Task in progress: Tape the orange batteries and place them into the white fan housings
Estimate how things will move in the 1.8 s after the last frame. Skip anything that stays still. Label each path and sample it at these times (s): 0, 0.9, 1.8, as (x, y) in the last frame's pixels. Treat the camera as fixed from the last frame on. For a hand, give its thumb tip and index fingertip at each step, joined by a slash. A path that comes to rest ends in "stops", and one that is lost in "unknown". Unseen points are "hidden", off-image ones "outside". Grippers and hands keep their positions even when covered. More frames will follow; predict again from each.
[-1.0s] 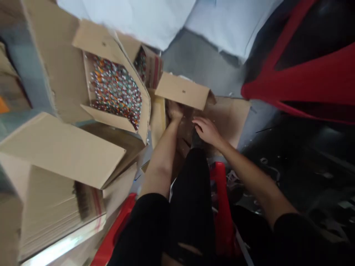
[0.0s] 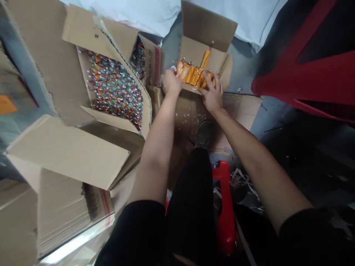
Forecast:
small cardboard box of loose orange batteries: (201, 66) (227, 111) (234, 115)
left hand: (181, 76)/(177, 71) (215, 118)/(215, 105) (217, 125)/(219, 118)
right hand: (195, 92)/(195, 86) (220, 117)/(226, 106) (216, 128)/(218, 118)

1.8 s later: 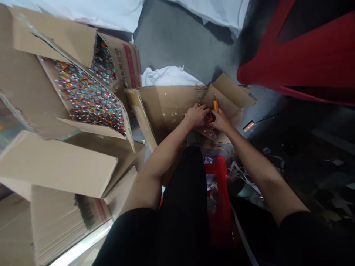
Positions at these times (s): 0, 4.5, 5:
small cardboard box of loose orange batteries: (219, 109) outside outside
left hand: (205, 121)/(207, 113) outside outside
right hand: (206, 123)/(207, 113) outside outside

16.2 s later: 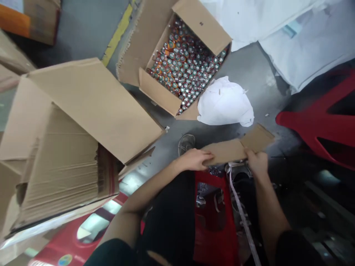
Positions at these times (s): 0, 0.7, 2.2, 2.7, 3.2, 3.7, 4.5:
cardboard box packed with upright batteries: (183, 63) (184, 65) (217, 115) stops
left hand: (203, 161)/(213, 155) (184, 113)/(172, 110) (189, 122)/(187, 117) (211, 129)/(207, 124) (198, 109)/(196, 100) (198, 104)/(199, 100) (192, 107)/(200, 110)
right hand: (245, 146)/(247, 147) (208, 38)/(208, 38) (193, 135)/(186, 124) (220, 122)/(215, 119) (197, 98)/(199, 89) (199, 95)/(198, 98) (203, 115)/(202, 120)

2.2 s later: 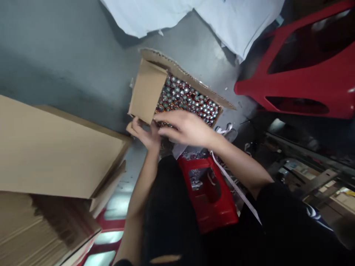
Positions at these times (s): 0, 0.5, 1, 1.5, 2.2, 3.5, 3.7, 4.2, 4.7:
handful of orange batteries: hidden hidden hidden hidden (160, 106) (160, 127) (160, 127) (165, 128) (187, 143)
bunch of orange batteries: hidden hidden hidden hidden hidden hidden hidden (157, 97) (189, 163)
left hand: (153, 116)/(149, 111) (179, 116)/(174, 112) (156, 99)/(150, 89) (153, 93)/(153, 88) (146, 98)/(158, 99) (137, 111)/(158, 109) (139, 112)/(157, 110) (151, 112)/(167, 109) (176, 126)/(195, 125)
right hand: (159, 131)/(146, 122) (186, 105)/(181, 104) (149, 86)/(147, 73) (150, 81)/(150, 85) (159, 106)/(164, 111) (141, 83)/(143, 83) (142, 79)/(143, 77) (149, 81)/(152, 82) (201, 140)/(206, 146)

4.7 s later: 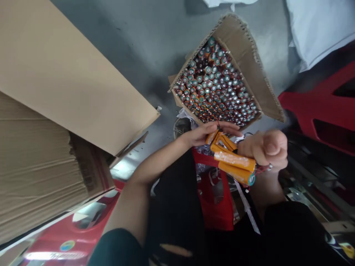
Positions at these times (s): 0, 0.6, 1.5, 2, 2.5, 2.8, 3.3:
handful of orange batteries: (219, 140) outside outside hidden hidden hidden hidden
bunch of orange batteries: (236, 166) hidden outside hidden hidden hidden hidden
single orange battery: hidden hidden hidden hidden (246, 167) (225, 146) (238, 147)

